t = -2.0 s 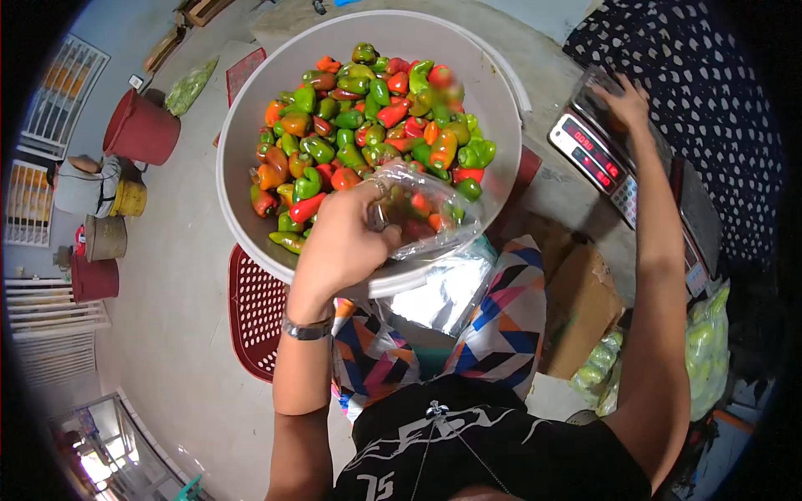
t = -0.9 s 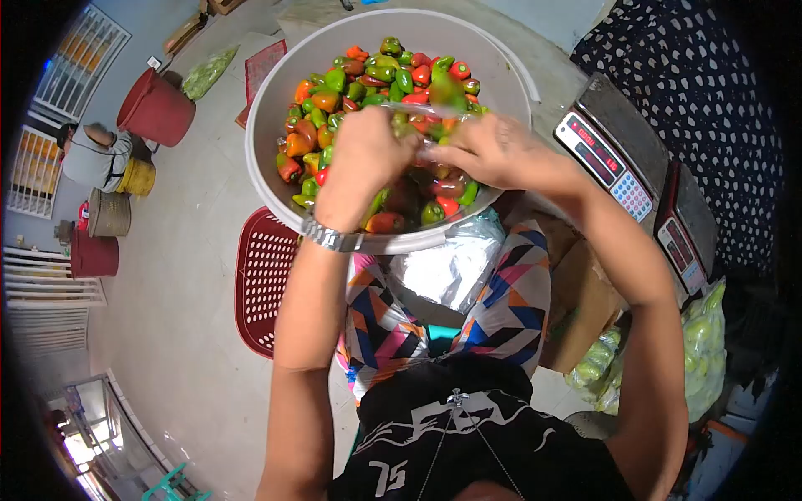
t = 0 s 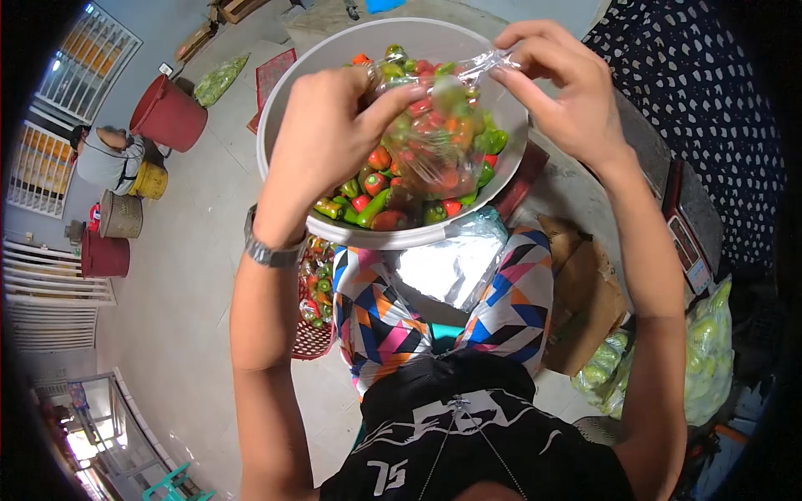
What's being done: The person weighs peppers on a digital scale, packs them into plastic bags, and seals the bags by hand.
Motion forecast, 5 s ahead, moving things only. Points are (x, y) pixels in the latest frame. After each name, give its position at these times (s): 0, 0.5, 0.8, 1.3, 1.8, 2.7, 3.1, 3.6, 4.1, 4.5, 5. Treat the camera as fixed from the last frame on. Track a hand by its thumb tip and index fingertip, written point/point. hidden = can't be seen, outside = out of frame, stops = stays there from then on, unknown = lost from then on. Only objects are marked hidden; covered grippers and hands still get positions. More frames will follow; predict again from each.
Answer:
clear plastic bag of peppers: (439, 135) (445, 139) (412, 175) (399, 217) (408, 213) (363, 190) (486, 106) (478, 246) (414, 191) (413, 130) (419, 175)
large orange bell pepper: (422, 176) (422, 184) (422, 188) (413, 218) (413, 201) (457, 136) (480, 104) (494, 232) (457, 154) (428, 105) (452, 153)
left hand: (425, 115)/(372, 116) (467, 71)/(433, 90) (356, 139)/(353, 95) (440, 208)/(438, 182) (406, 166)/(413, 187) (351, 186)/(349, 176) (443, 64)/(452, 75) (459, 226)/(475, 224) (390, 182)/(406, 176) (399, 82)/(387, 87) (449, 115)/(447, 122)
right hand: (506, 75)/(508, 70) (413, 163)/(430, 110) (410, 153)/(400, 147) (372, 149)/(371, 151) (541, 57)/(528, 86) (451, 145)/(451, 182) (451, 135)/(439, 151) (431, 193)/(415, 187) (409, 121)/(405, 129) (434, 79)/(432, 103) (465, 133)/(461, 148)

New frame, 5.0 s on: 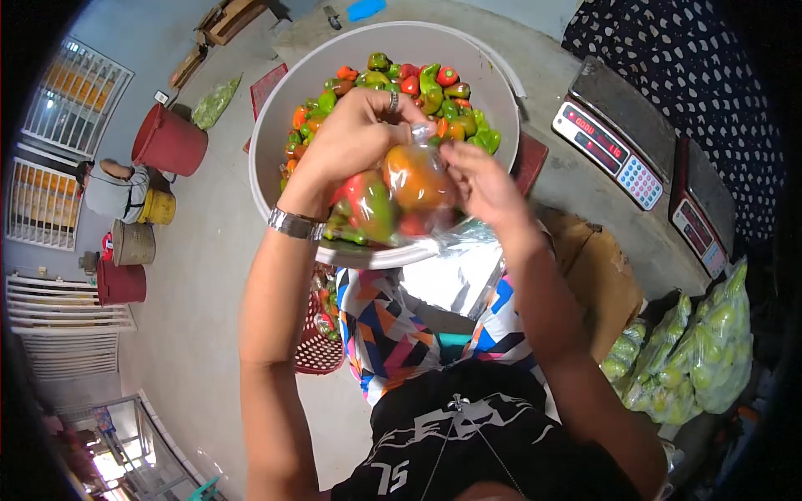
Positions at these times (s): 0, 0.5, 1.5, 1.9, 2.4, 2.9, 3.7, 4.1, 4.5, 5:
clear plastic bag of peppers: (399, 194) (410, 161) (409, 204) (405, 203) (404, 225) (404, 210) stops
large orange bell pepper: (417, 177) (416, 184) (414, 199) (411, 193) (412, 220) (411, 198) hidden hidden hidden hidden
left hand: (420, 129)/(420, 135) (412, 113)/(406, 110) (419, 158)/(411, 151) (405, 169)/(408, 164) (404, 190)/(405, 187) (397, 176)/(395, 167) (398, 164)/(400, 168) (401, 178)/(406, 179) (401, 178)/(406, 175) (399, 187)/(404, 185)
right hand: (445, 143)/(442, 159) (436, 120)/(430, 138) (444, 161)/(427, 153) (424, 157)/(426, 154) (416, 189)/(408, 181) (406, 168)/(409, 179) (405, 176)/(400, 159) (407, 185)/(400, 169) (414, 170)/(417, 167) (415, 175)/(416, 171)

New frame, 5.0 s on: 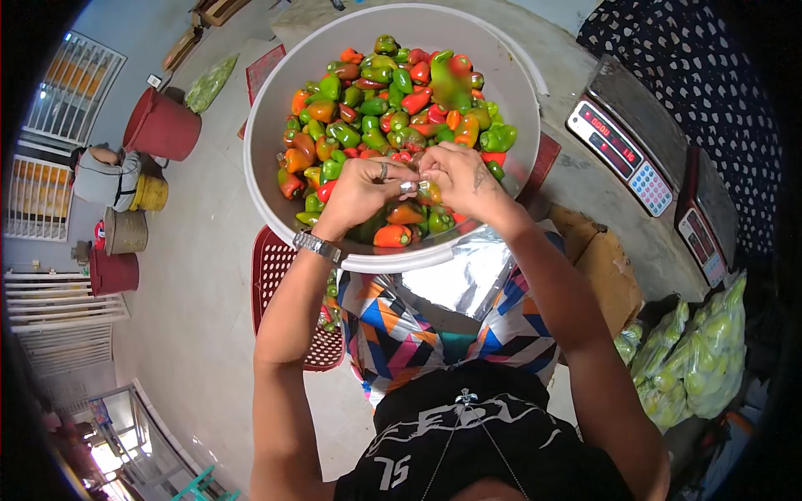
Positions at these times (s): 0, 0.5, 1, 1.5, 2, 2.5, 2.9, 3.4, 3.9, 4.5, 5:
left hand: (411, 185)/(417, 182) (410, 190)/(416, 190) (412, 167)/(417, 167) (406, 162)/(409, 161) (402, 162)/(407, 155) (398, 167)/(401, 163) (400, 171)/(401, 172) (393, 156)/(401, 162) (401, 171)/(408, 170) (401, 157)/(407, 158) (415, 150)/(420, 152)
right hand: (429, 172)/(430, 167) (431, 174)/(431, 169) (426, 163)/(426, 158) (414, 175)/(422, 161) (412, 171)/(416, 157) (408, 167)/(416, 164) (413, 169)/(418, 168) (409, 159)/(415, 156) (409, 175)/(415, 170) (405, 172)/(415, 151) (419, 157)/(422, 142)

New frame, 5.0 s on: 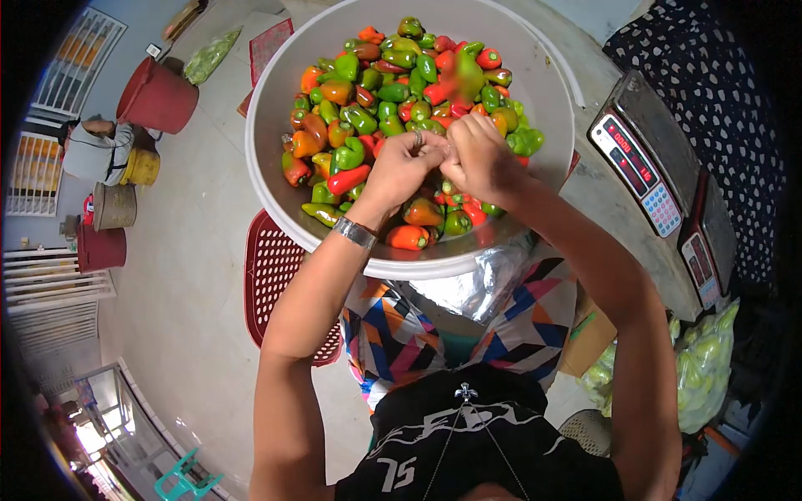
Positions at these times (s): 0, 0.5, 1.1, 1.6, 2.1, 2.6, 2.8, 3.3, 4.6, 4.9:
clear plastic bag of peppers: (436, 198) (455, 195) (450, 198) (348, 260) (249, 287) (315, 271) (324, 283) stops
empty clear plastic bag: hidden hidden hidden hidden hidden (447, 283) (448, 286) (538, 281) (483, 335) (476, 340)
left hand: (446, 149)/(449, 151) (457, 164)/(460, 165) (451, 129)/(461, 134) (356, 189)/(350, 179) (267, 267)/(259, 246) (286, 276)/(300, 276) (296, 279)/(302, 278) (475, 286)/(484, 260) (466, 301)/(454, 296) (483, 313)/(473, 298)
right hand: (448, 156)/(454, 141) (471, 158)/(476, 156) (451, 112)/(443, 105) (317, 176)/(304, 179) (328, 310)/(330, 318) (453, 284)/(464, 277) (461, 278)/(468, 275) (600, 294)/(593, 284) (512, 293)/(514, 281) (496, 302)/(496, 293)

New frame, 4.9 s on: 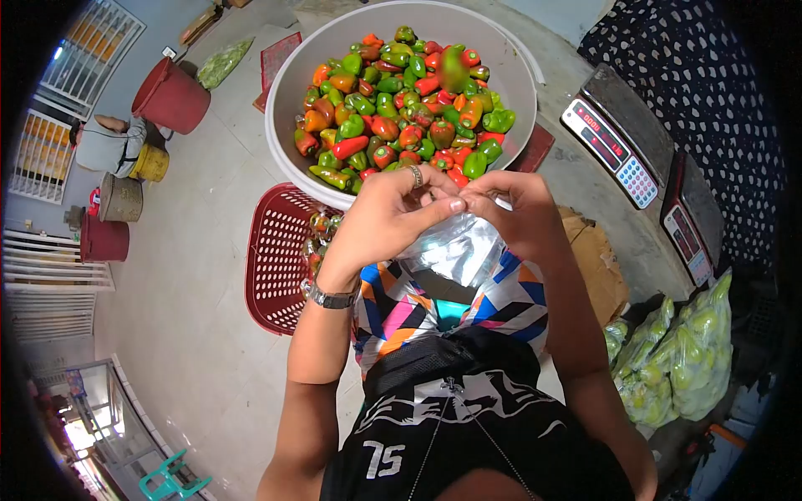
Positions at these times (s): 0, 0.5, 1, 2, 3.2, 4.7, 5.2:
empty clear plastic bag: (454, 238) (459, 226) (451, 242) (467, 249) (480, 238) (346, 137) (352, 143)
left hand: (455, 202)/(446, 195) (414, 208)/(413, 212) (425, 226)/(418, 229) (449, 253)/(436, 253) (468, 236)/(472, 213) (333, 163)/(330, 133) (336, 165)/(336, 148)
right hand: (468, 203)/(467, 200) (506, 210)/(520, 189) (479, 232)/(494, 238) (490, 230)/(492, 225) (501, 239)/(505, 233) (430, 153)/(434, 124) (443, 141)/(440, 107)

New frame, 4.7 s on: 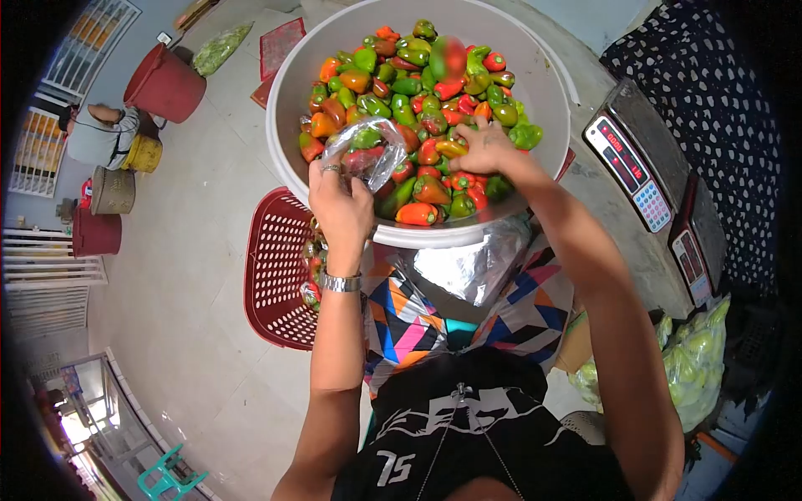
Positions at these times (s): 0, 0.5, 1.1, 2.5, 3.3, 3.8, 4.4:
empty clear plastic bag: (365, 153) (370, 159) (369, 161) (370, 160) (371, 159) (370, 162) (313, 158)
yellow-orange pepper: (451, 149) (460, 144) (651, 125) stops
red and green pepper: hidden hidden hidden (448, 114) (664, 151) (604, 115) (450, 101)
left hand: (348, 182)/(345, 148) (352, 184)/(352, 164) (352, 186)/(359, 166) (354, 182)/(359, 165) (356, 180)/(361, 165) (353, 180)/(357, 163) (321, 174)/(299, 158)
right hand: (452, 169)/(455, 134) (470, 160)/(468, 120) (643, 129)/(656, 110) (458, 124)/(448, 103) (658, 153)/(670, 157) (590, 85)/(585, 81) (442, 103)/(446, 101)

